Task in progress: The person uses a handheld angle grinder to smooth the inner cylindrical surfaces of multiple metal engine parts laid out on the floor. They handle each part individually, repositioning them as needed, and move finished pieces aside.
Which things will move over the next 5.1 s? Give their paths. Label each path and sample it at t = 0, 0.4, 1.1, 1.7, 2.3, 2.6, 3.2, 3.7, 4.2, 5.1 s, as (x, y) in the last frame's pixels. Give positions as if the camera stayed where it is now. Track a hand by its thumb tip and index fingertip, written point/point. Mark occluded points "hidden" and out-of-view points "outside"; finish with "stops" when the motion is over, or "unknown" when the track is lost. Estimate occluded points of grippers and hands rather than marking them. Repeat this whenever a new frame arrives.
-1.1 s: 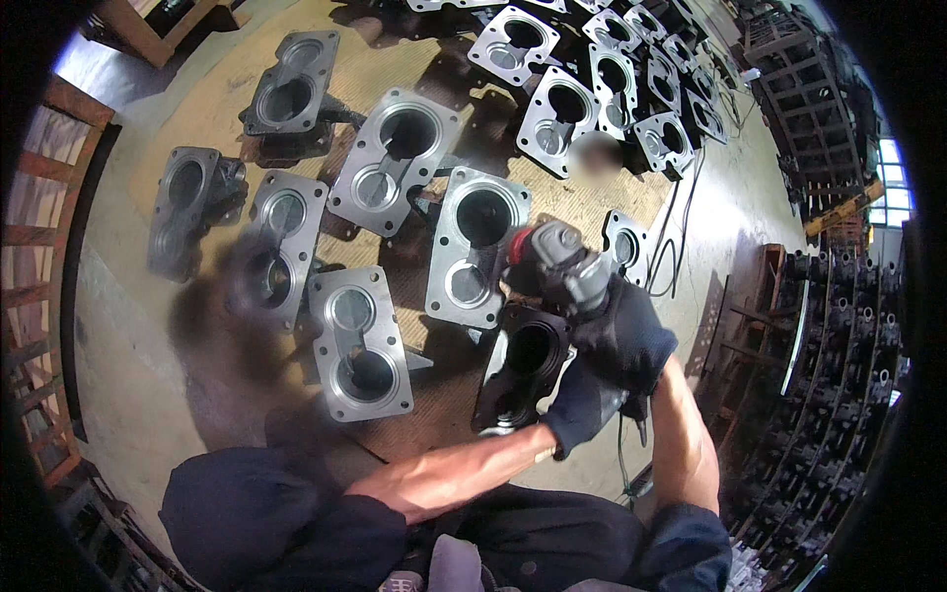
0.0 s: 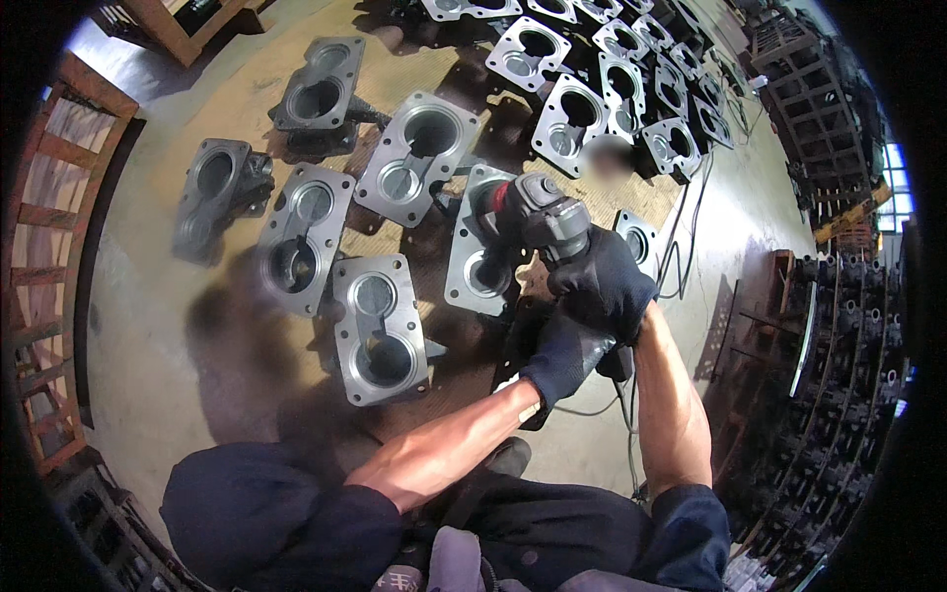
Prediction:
angle grinder with red attachment: (559, 237) (542, 236) (551, 230) (547, 343) (541, 328) (556, 334) (534, 330) (526, 311) (525, 310) (546, 208)
left hand: (609, 321)/(608, 302) (615, 333)/(610, 322) (611, 327)/(612, 303) (600, 417)/(605, 399) (599, 400)/(608, 384) (615, 410)/(620, 388) (577, 390)/(592, 374) (594, 382)/(602, 363) (589, 388)/(599, 370) (591, 316)/(590, 313)
right hand: (549, 279)/(554, 244) (549, 283)/(559, 256) (554, 287)/(556, 252) (539, 392)/(557, 347) (532, 376)/(553, 333) (549, 384)/(568, 344) (527, 380)/(545, 336) (519, 350)/(537, 313) (525, 359)/(534, 310) (548, 257)/(553, 224)

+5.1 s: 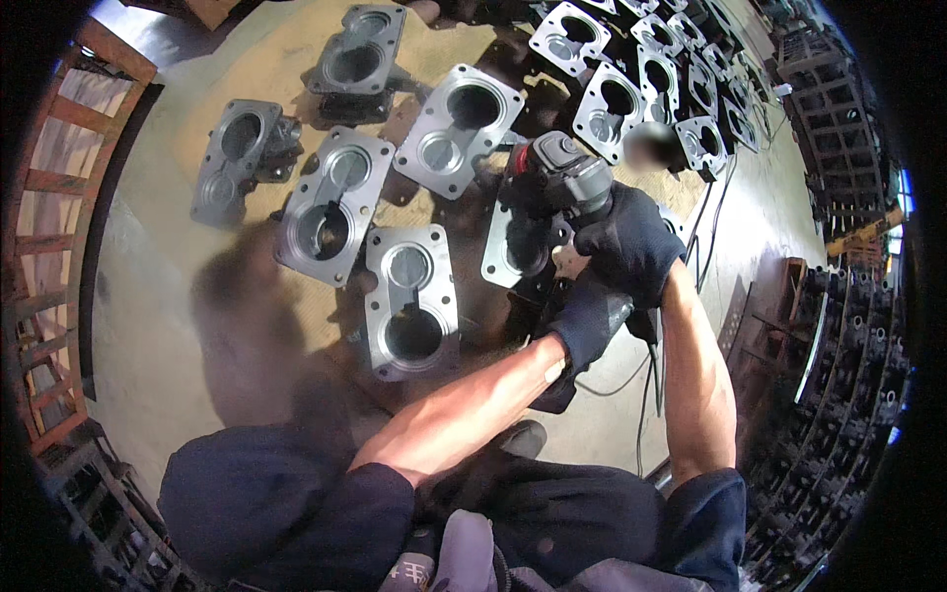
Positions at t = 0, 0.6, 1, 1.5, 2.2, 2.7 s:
angle grinder with red attachment: (583, 192) (591, 291) (612, 269) (595, 319) (612, 327) (601, 324)
left hand: (619, 304)/(617, 300) (619, 388)/(625, 368) (644, 355)/(648, 333) (630, 399)/(640, 385) (641, 399)/(653, 384) (626, 408)/(636, 392)
right hand: (584, 241)/(589, 208) (586, 336)/(598, 301) (601, 309)/(608, 276) (587, 365)/(603, 328) (608, 374)/(618, 344) (599, 372)/(609, 343)

